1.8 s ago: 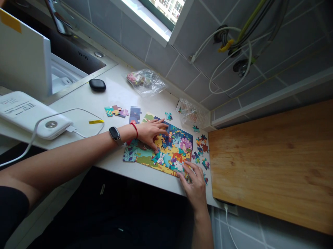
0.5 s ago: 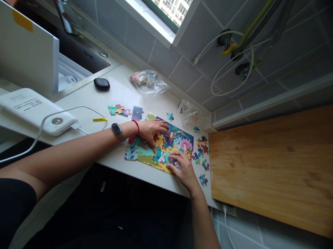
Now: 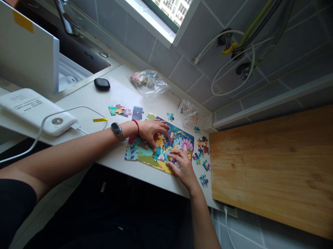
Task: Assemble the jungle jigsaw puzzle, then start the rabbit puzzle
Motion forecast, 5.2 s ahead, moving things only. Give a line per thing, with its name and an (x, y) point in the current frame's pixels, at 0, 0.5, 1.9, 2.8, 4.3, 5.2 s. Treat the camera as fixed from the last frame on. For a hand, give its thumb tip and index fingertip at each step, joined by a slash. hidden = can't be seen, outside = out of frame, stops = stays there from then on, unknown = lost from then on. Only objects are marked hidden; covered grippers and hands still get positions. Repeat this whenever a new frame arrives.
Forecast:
teal and purple puzzle piece cluster: (206, 165) (206, 165) (206, 165) (206, 165) (206, 167) (175, 164)
left hand: (155, 151)/(168, 138) (154, 152)/(167, 138) (166, 136)/(167, 132) (166, 134)/(166, 133) (163, 127)/(168, 127) (161, 155)/(173, 138)
right hand: (168, 161)/(166, 156) (168, 159)/(166, 154) (208, 165)/(211, 155) (205, 167)/(204, 159) (210, 170)/(208, 163) (177, 165)/(176, 159)

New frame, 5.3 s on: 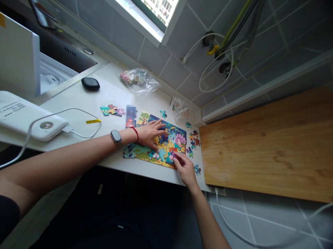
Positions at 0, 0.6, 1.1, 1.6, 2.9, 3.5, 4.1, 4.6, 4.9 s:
teal and purple puzzle piece cluster: (172, 157) (175, 160) (198, 166) stops
dark blue corner puzzle piece: (131, 109) (131, 109) (131, 109) (131, 109) hidden hidden (136, 112) stops
left hand: (157, 151)/(167, 135) (164, 121)/(164, 120) (157, 107)/(155, 111) (126, 147)/(132, 127) (138, 119)/(141, 109) (137, 116)/(141, 109) (135, 109)/(137, 103) (136, 111)/(139, 107) (136, 110)/(138, 107)
right hand: (174, 158)/(172, 153) (180, 161)/(178, 157) (203, 168)/(202, 164) (195, 167)/(196, 161) (129, 156)/(128, 149) (128, 157)/(124, 153) (125, 160)/(123, 156) (126, 158)/(123, 156) (123, 158)/(123, 156)

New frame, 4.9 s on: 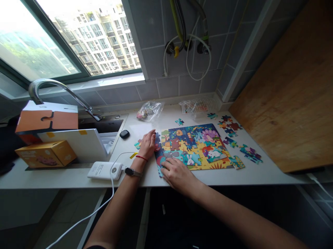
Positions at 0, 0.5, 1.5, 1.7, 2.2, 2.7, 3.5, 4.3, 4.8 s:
left hand: (154, 134)/(156, 131) (153, 131)/(157, 129) (163, 161)/(167, 152) (159, 158)/(166, 150) (157, 155)/(165, 152) (160, 149)/(163, 146) (163, 147)/(166, 145) stops
right hand: (162, 175)/(162, 174) (164, 175)/(162, 170) (167, 172)/(164, 165) (167, 172)/(165, 166) (166, 172)/(164, 162) (169, 172)/(164, 161) (168, 174)/(161, 160) (165, 171)/(161, 160) (163, 171)/(159, 160)

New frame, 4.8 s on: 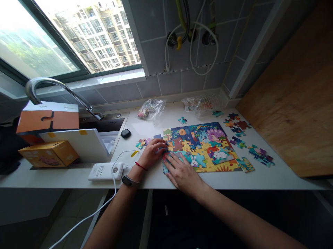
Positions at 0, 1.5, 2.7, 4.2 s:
left hand: (164, 148)/(167, 148) (166, 149)/(168, 147) (164, 149)/(170, 145) (162, 150)/(170, 141)
right hand: (165, 173)/(162, 161) (167, 173)/(163, 161) (166, 173)/(166, 156) (166, 172)/(167, 156)

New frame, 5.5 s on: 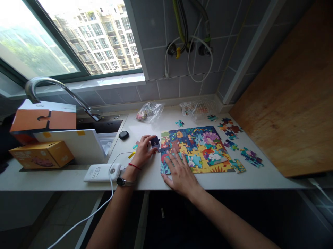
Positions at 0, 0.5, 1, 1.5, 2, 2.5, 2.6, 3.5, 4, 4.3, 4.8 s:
dark blue corner puzzle piece: (155, 141) (155, 143) (156, 139) (163, 140) (162, 140) (164, 139) (164, 138) (165, 136) stops
dark blue and red puzzle piece: (157, 147) (155, 151) (160, 151) (160, 151) (161, 150) (165, 147) stops
left hand: (155, 147)/(156, 136) (153, 142)/(154, 139) (158, 142)/(156, 135) (161, 141)/(161, 137) (156, 155)/(160, 147) (159, 150)/(163, 146) (158, 148)/(164, 145) (160, 144)/(166, 139) stops

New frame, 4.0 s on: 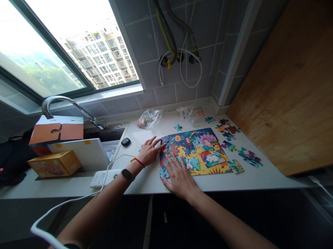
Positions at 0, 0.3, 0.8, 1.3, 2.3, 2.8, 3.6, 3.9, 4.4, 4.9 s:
left hand: (157, 150)/(166, 145) (156, 151)/(166, 144) (158, 150)/(167, 144) (160, 151)/(167, 145) (155, 149)/(160, 143) (165, 175)/(165, 162) (162, 182)/(170, 168) (161, 183)/(169, 169) (162, 180)/(170, 171) (164, 180)/(171, 172)
right hand: (161, 177)/(162, 162) (162, 177)/(162, 162) (162, 178)/(162, 162) (172, 159)/(169, 149) (169, 153)/(166, 146) (169, 155)/(165, 151) (169, 155)/(165, 151) (169, 155)/(165, 151) (170, 156)/(163, 154) (168, 157)/(163, 154)

